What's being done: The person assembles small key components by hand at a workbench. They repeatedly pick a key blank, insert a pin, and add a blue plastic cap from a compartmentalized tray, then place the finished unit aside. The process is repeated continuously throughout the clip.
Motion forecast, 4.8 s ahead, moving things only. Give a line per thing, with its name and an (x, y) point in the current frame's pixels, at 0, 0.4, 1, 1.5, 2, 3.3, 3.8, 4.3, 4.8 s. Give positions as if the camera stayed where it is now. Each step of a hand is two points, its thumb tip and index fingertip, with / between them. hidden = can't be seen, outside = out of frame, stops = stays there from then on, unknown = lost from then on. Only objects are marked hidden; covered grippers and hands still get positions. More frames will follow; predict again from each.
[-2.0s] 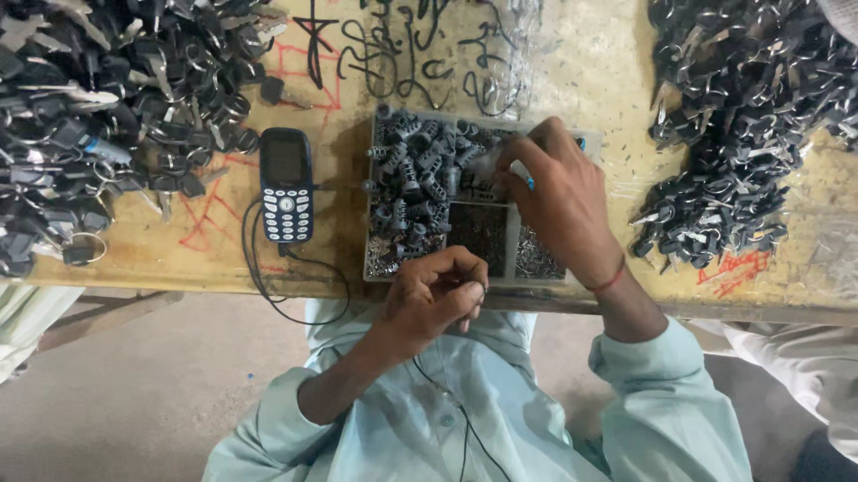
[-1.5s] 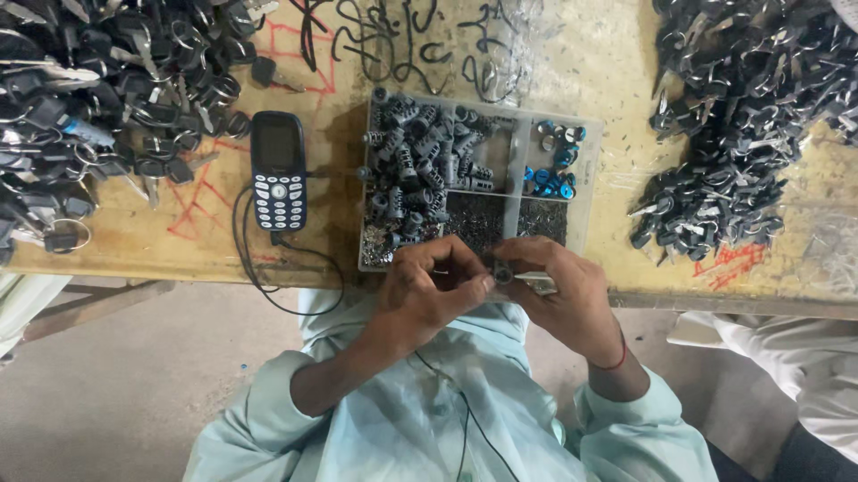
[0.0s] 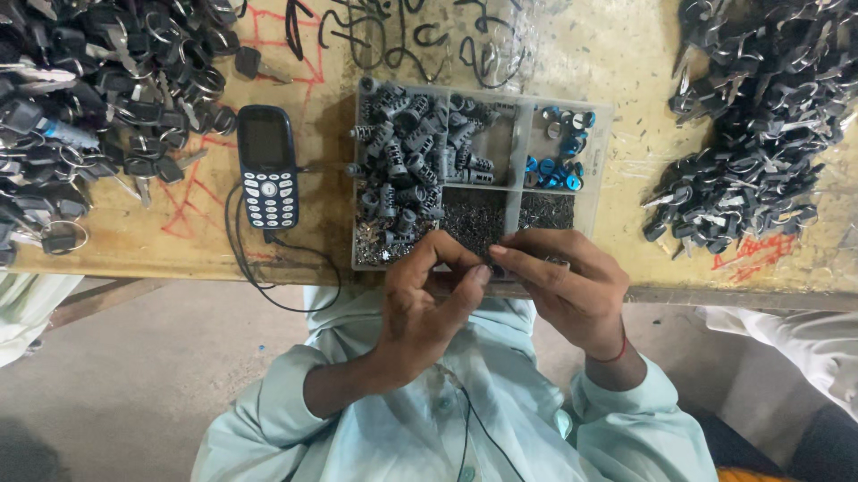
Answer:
grey lock cylinder: (496, 270) (493, 271) (489, 271) (500, 290) (471, 311) hidden (602, 185) stops
blue cap: hidden hidden (545, 224) (506, 286) (480, 308) hidden (601, 199) stops
left hand: (483, 274)/(471, 274) (489, 278)/(481, 250) (483, 290)/(491, 279) (480, 312)/(483, 306) (476, 318)/(485, 297) (486, 325)/(499, 300) (403, 297)/(411, 262) (402, 279)/(404, 268) (408, 288)/(406, 272)
right hand: (510, 269)/(498, 249) (503, 269)/(501, 234) (549, 237)/(562, 233) (520, 293)/(513, 284) (519, 316)/(512, 287) (514, 319)/(504, 269) (543, 242)/(543, 224) (468, 269)/(475, 256) (463, 262)/(463, 247)

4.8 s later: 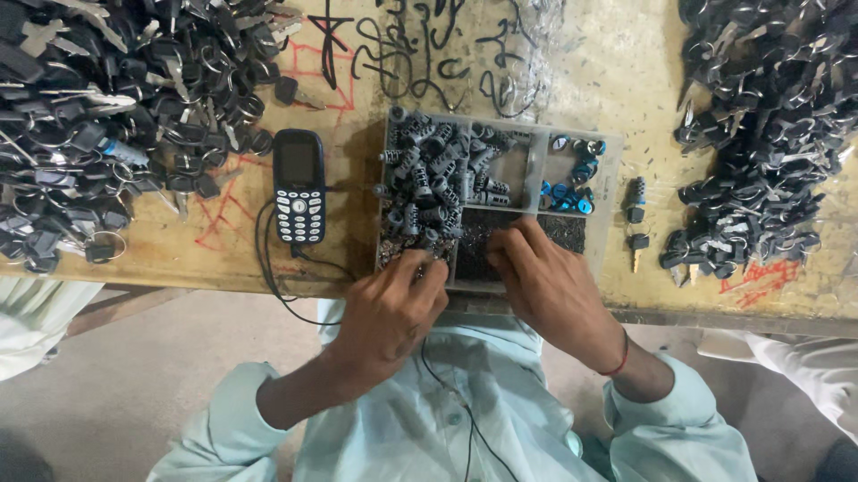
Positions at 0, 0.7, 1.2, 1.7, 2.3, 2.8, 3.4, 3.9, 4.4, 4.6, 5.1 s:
left hand: (439, 289)/(439, 271) (441, 277)/(450, 264) (441, 281)/(442, 271) (450, 282)/(436, 274) (491, 289)/(499, 274) (491, 292)/(494, 280) (488, 293)/(487, 284) (490, 292)/(490, 284) (494, 287)/(497, 281) (497, 290)/(499, 282) (486, 312)/(489, 305)
right hand: (495, 264)/(497, 248) (499, 272)/(502, 265) (497, 274)/(501, 264) (498, 271)/(501, 266) (508, 283)/(500, 284) (508, 289)/(512, 276) (504, 284)/(501, 256) (555, 276)/(564, 266) (511, 285)/(518, 278) (515, 291)/(518, 286) (502, 314)/(504, 309)

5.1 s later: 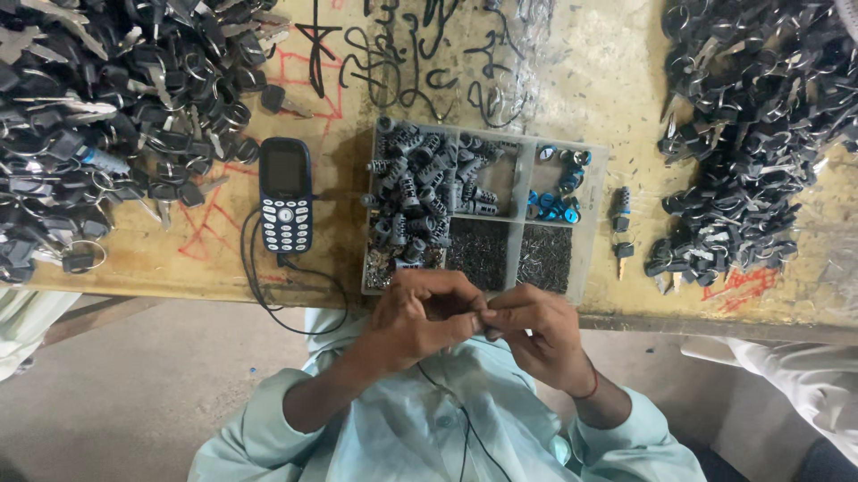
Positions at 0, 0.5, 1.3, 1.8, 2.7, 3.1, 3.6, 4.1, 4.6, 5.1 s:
grey lock cylinder: hidden hidden (485, 180) (496, 292) (497, 291) hidden hidden hidden (499, 287) (530, 298)
blue cap: hidden hidden hidden hidden hidden hidden hidden hidden (577, 223) (538, 299)
left hand: (476, 321)/(478, 314) (469, 320)/(474, 318) (463, 324)/(465, 319) (479, 311)/(474, 305) (496, 313)/(486, 290) (492, 300)/(496, 291) (492, 305)/(494, 298) (489, 303)/(492, 296) (490, 303)/(501, 293) (505, 323)/(524, 307)
right hand: (491, 323)/(493, 318) (487, 325)/(490, 302) (495, 196)/(489, 168) (502, 303)/(491, 278) (513, 304)/(507, 277) (560, 213)/(560, 206) (554, 220)/(556, 212) (573, 200)/(578, 193) (583, 231)/(575, 208) (559, 302)/(541, 293)

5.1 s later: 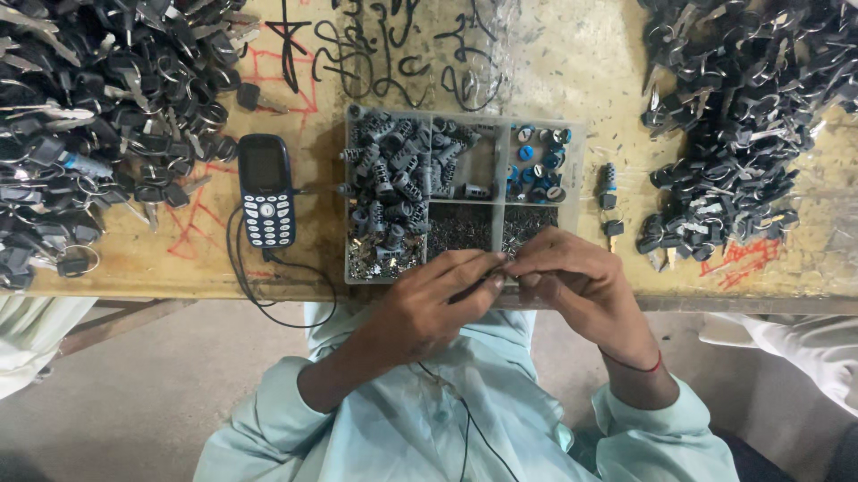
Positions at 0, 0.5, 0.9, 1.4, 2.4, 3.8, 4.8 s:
grey lock cylinder: (609, 175) (609, 175) (609, 175) (619, 225) hidden hidden hidden
pair of black-headed keys on a ring: (611, 217) (611, 217) (607, 213) (638, 240) (541, 274) hidden hidden
grey lock cylinder: (501, 276) (490, 281) (481, 286) (496, 295) (532, 318) hidden hidden
blue cap: (511, 277) (500, 282) (491, 285) (509, 293) hidden hidden hidden
left hand: (479, 303)/(495, 285) (475, 302)/(487, 277) (479, 289)/(487, 267) (493, 300)/(504, 277) (462, 342)/(456, 342) (420, 277)/(428, 261) (461, 268)/(461, 254)
right hand: (533, 279)/(514, 271) (505, 300)/(497, 253) (599, 231)/(613, 211) (625, 242)/(646, 233) (518, 289)/(535, 217) (477, 264)/(474, 251) (483, 260)/(475, 259)

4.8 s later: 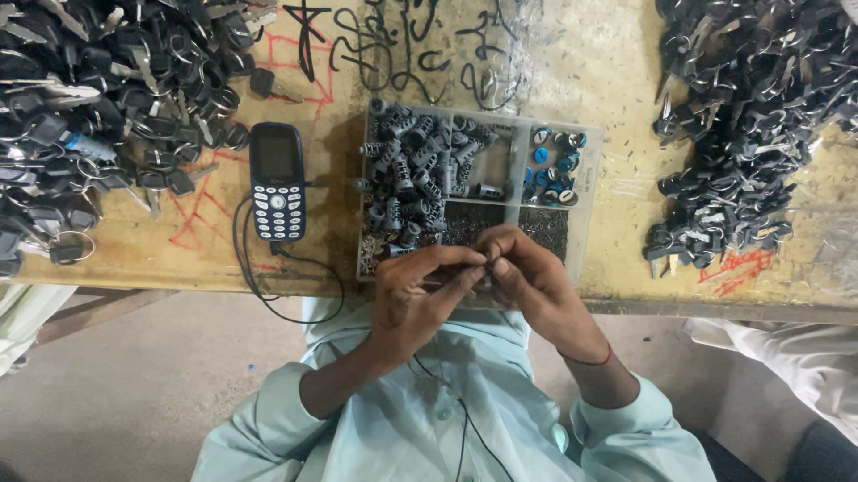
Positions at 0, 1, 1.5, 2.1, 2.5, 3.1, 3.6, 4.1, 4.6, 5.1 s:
left hand: (477, 271)/(477, 257) (475, 277)/(478, 265) (476, 277)/(478, 269) (475, 277)/(475, 265) (473, 276)/(476, 265) (481, 289)/(487, 281) (482, 294)/(488, 284) (472, 299)/(478, 295) (466, 306)/(471, 295) (471, 290)/(476, 286)
right hand: (498, 264)/(489, 262) (493, 272)/(485, 254) (495, 261)/(489, 257) (497, 265)/(493, 248) (555, 256)/(555, 243) (505, 296)/(511, 289) (496, 294)/(509, 286) (489, 302)/(497, 298) (487, 306)/(482, 299) (504, 152)/(506, 140)

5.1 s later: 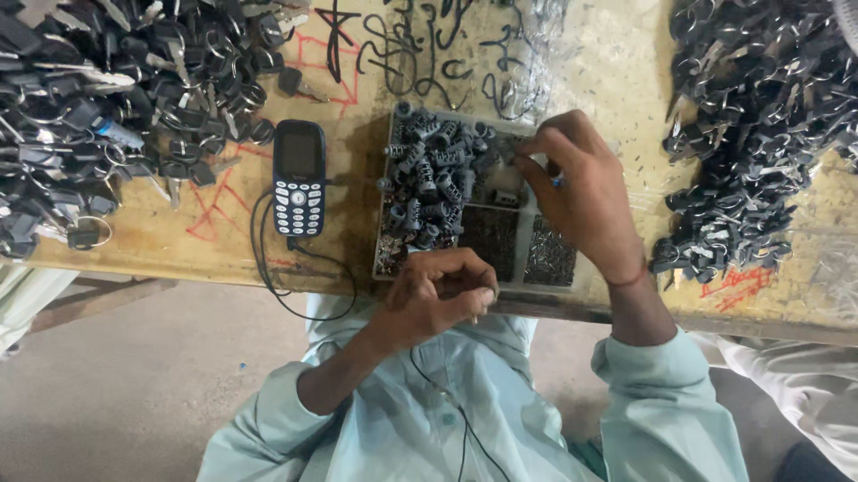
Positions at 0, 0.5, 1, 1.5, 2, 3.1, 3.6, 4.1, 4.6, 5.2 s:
grey lock cylinder: hidden (510, 282) (501, 280) (496, 288) (505, 292) (509, 300) (509, 290) (509, 280) (507, 302) (491, 273)
blue cap: hidden hidden hidden hidden hidden hidden hidden (555, 269) (509, 302) (501, 270)
left hand: (486, 295)/(490, 291) (494, 289)/(489, 288) (491, 293)/(481, 292) (485, 289)/(481, 282) (491, 293)/(481, 292) (508, 309)/(508, 278) (496, 284)/(507, 273) (489, 303)/(504, 287) (491, 319)/(497, 303) (495, 274)/(500, 257)
right hand: (524, 162)/(527, 150) (508, 284)/(519, 263) (526, 287)/(505, 266) (506, 304)/(500, 279) (513, 298)/(514, 277) (509, 311)/(520, 279) (567, 183)/(575, 161) (563, 262)/(559, 254) (519, 304)/(527, 291) (656, 159)/(666, 149)

